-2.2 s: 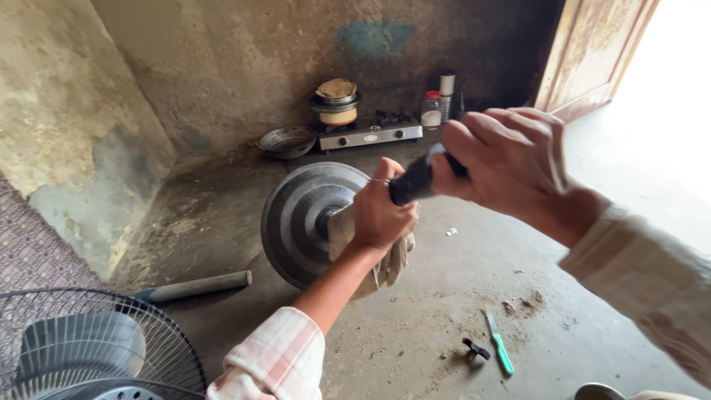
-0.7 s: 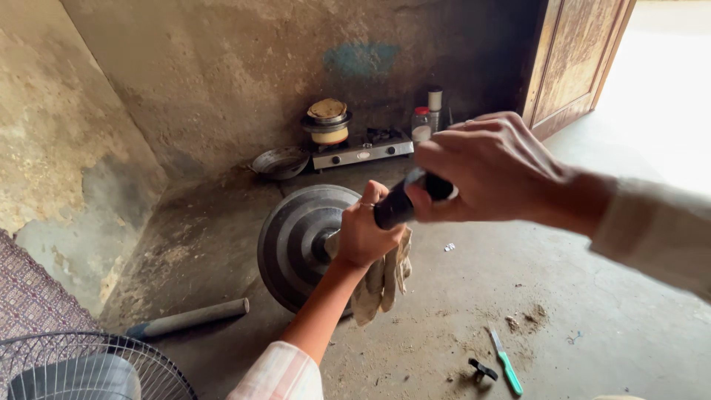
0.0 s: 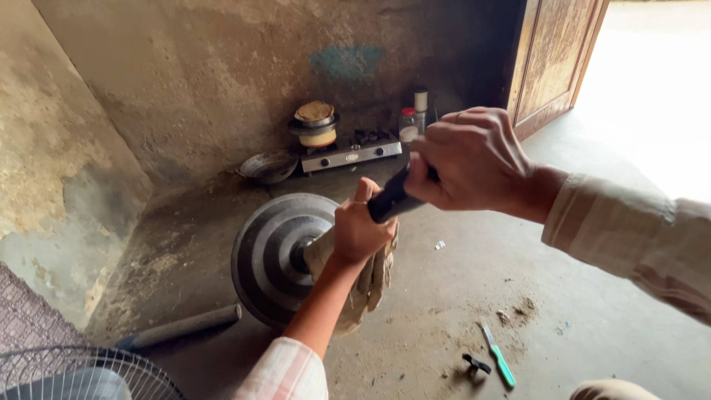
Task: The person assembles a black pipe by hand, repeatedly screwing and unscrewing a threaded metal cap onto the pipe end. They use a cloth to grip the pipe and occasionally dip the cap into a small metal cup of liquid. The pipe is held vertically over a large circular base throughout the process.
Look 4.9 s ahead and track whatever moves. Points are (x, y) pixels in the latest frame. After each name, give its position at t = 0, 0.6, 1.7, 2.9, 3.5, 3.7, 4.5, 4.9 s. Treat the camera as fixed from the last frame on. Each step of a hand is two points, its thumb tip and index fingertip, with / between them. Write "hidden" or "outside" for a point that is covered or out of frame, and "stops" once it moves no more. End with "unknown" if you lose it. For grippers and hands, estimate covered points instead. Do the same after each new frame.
black fan stand pipe with round base: (350, 228) (355, 215) (343, 224) (359, 221) (367, 219) (372, 218) (382, 224) (411, 233)
beige cloth rag: (367, 280) (373, 266) (364, 277) (372, 277) (389, 265) (390, 267) (398, 276) (410, 280)
left hand: (392, 208)/(377, 194) (389, 187)/(376, 181) (378, 203)/(361, 193) (400, 198)/(382, 188) (408, 191)/(396, 187) (409, 188)/(400, 182) (420, 206)/(405, 194) (452, 213)/(443, 205)
right hand: (414, 155)/(436, 166) (410, 151)/(456, 168) (395, 148)/(412, 155) (419, 144)/(441, 157) (441, 145)/(490, 181) (444, 126)/(478, 168) (443, 184)/(461, 169) (543, 237)/(570, 231)

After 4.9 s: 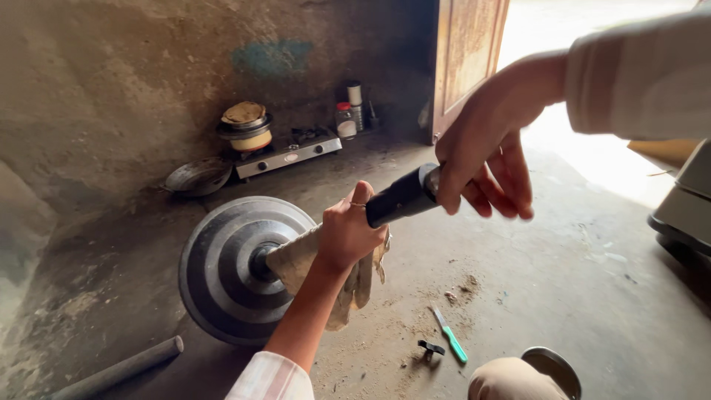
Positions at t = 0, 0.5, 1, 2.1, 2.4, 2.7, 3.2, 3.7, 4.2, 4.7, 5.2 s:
black fan stand pipe with round base: (339, 231) (365, 229) (377, 234) (392, 228) (395, 231) (411, 245) (402, 242) (405, 250) (411, 254) (349, 221) (312, 221)
beige cloth rag: (347, 278) (330, 266) (332, 268) (343, 258) (346, 260) (360, 267) (352, 256) (352, 270) (361, 269) (365, 266) (338, 285)
left hand: (380, 205)/(371, 198) (410, 205)/(403, 199) (420, 213)/(417, 206) (438, 201)/(438, 196) (444, 197)/(443, 200) (460, 222)/(455, 229) (457, 222)/(448, 222) (474, 236)/(465, 237) (466, 248)/(474, 242) (390, 210)/(384, 197) (327, 192)/(306, 167)
right hand: (458, 221)/(480, 212) (522, 216)/(523, 213) (530, 215)/(536, 213) (559, 178)/(551, 176) (566, 195)/(556, 199) (555, 266)/(574, 262) (572, 257)/(572, 248) (592, 283)/(595, 278) (593, 298)/(606, 295) (438, 226)/(460, 196) (334, 86)/(338, 89)

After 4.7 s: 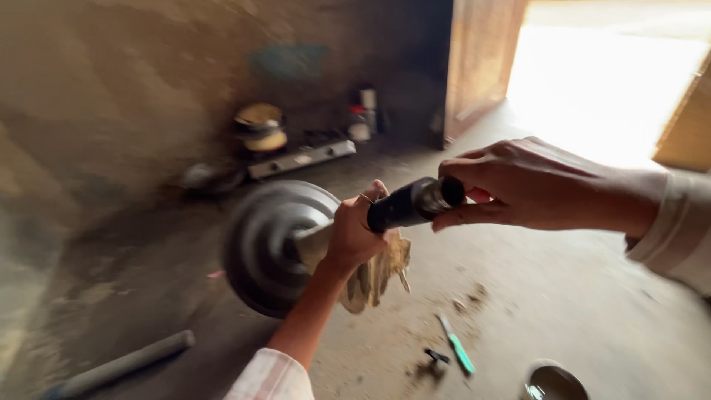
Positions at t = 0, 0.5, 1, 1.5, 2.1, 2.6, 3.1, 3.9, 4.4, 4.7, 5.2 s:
black fan stand pipe with round base: (353, 228) (318, 227) (311, 254) (321, 262) (322, 254) (316, 245) (322, 249) (318, 244) (316, 244) (317, 252) (321, 240)
beige cloth rag: (369, 272) (342, 291) (320, 313) (311, 305) (319, 285) (319, 281) (319, 291) (320, 284) (315, 289) (316, 296) (320, 287)
left hand: (394, 218)/(388, 205) (333, 199)/(313, 175) (332, 214)/(315, 203) (279, 189)/(284, 214) (315, 100)/(316, 130) (318, 99)/(315, 132) (307, 101)/(311, 131) (323, 91)/(294, 134) (294, 100)/(302, 130) (306, 102)/(301, 133) (313, 91)/(292, 125)
right hand: (440, 234)/(462, 205) (342, 100)/(346, 101) (288, 219)/(286, 197) (302, 250)/(297, 219) (285, 198)/(270, 171) (275, 199)/(272, 175) (275, 189)/(280, 183) (273, 198)/(273, 175) (270, 181)/(271, 175) (267, 189)/(266, 180) (272, 192)/(273, 181)

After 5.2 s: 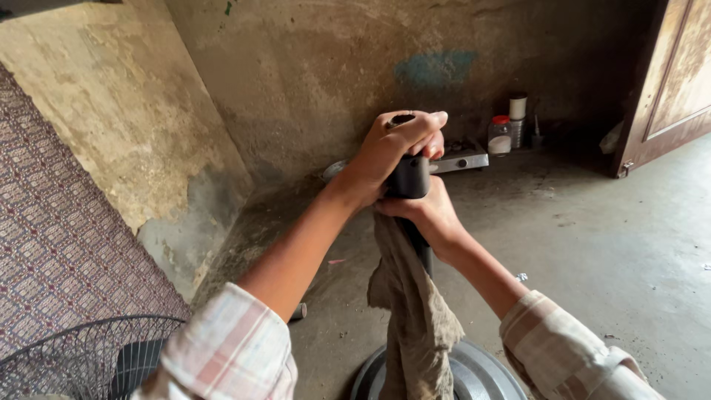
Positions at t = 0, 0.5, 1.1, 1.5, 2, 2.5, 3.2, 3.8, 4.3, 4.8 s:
black fan stand pipe with round base: (422, 264) (421, 266) (421, 263) (416, 256) (415, 260) (423, 268) (408, 275) (396, 283) (391, 272) (395, 278)
beige cloth rag: (413, 309) (411, 312) (411, 308) (408, 302) (407, 302) (410, 307) (391, 322) (402, 307) (412, 300) (416, 302)
left hand: (438, 115)/(412, 147) (427, 114)/(429, 144) (432, 124)/(462, 119) (425, 125)/(420, 147) (442, 115)/(419, 140) (442, 119)/(422, 140) (378, 202)/(422, 213) (430, 194)/(414, 187) (423, 212)/(416, 215) (423, 213)/(412, 209)
right hand: (385, 206)/(389, 194) (389, 194)/(393, 187) (383, 213)/(385, 197) (381, 209)/(386, 191) (382, 200)/(388, 192) (390, 198)/(399, 184) (389, 174)/(387, 154) (348, 133)/(366, 155) (355, 162)/(377, 169) (357, 157)/(389, 167)

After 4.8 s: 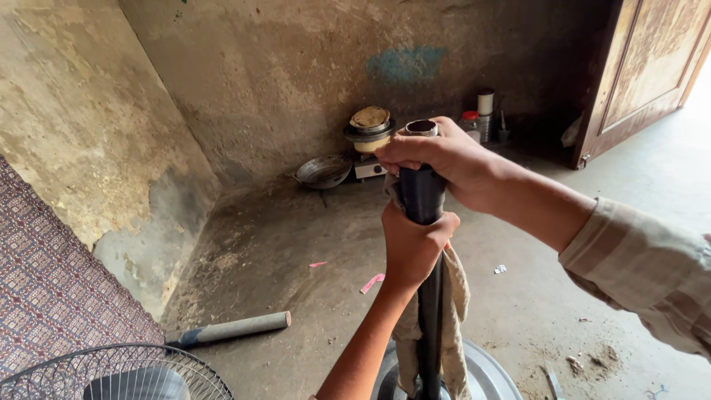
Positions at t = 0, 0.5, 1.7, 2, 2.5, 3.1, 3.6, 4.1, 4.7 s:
beige cloth rag: (450, 311) (449, 316) (445, 325) (447, 314) (454, 303) (438, 332) (444, 311) (447, 299) (449, 323)
left hand: (450, 213)/(438, 209) (455, 203)/(439, 197) (452, 222)/(442, 225) (450, 225)/(441, 234) (453, 228)/(445, 237) (448, 192)/(422, 181) (449, 210)/(437, 213) (448, 217)/(436, 211) (448, 209)/(441, 219)
right hand: (383, 153)/(420, 163) (388, 144)/(402, 160) (379, 150)/(391, 165) (378, 156)/(405, 167) (401, 154)/(434, 154) (370, 138)/(388, 154) (373, 154)/(405, 164) (379, 165)/(410, 169) (457, 175)/(441, 153)

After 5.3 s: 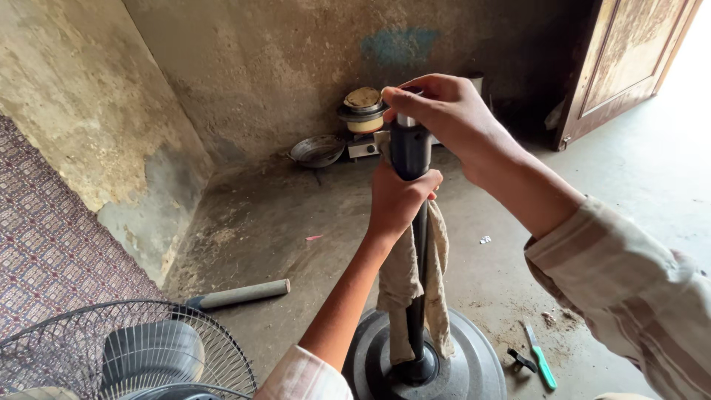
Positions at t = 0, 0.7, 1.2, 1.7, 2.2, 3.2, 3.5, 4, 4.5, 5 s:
black fan stand pipe with round base: (417, 250) (414, 243) (413, 230) (410, 225) (406, 233) (405, 245) (405, 245) (402, 241) stops
beige cloth rag: (417, 278) (415, 273) (427, 252) (435, 247) (427, 252) (381, 239) (440, 158) (420, 225) (447, 267) (439, 277)
left hand: (439, 172)/(426, 165) (442, 148)/(414, 150) (439, 163)/(420, 155) (433, 161)/(426, 167) (429, 168)/(418, 169) (332, 138)/(335, 119) (324, 122)/(340, 114) (378, 117)/(396, 106) (382, 97)/(394, 98) (432, 102)/(438, 120)
right hand: (387, 97)/(390, 103) (374, 112)/(394, 128) (373, 120)/(389, 129) (377, 101)/(407, 109) (363, 124)/(387, 131) (418, 204)/(403, 191) (478, 75)/(462, 73) (416, 142)/(422, 119) (439, 191)/(432, 187) (391, 194)/(380, 155)

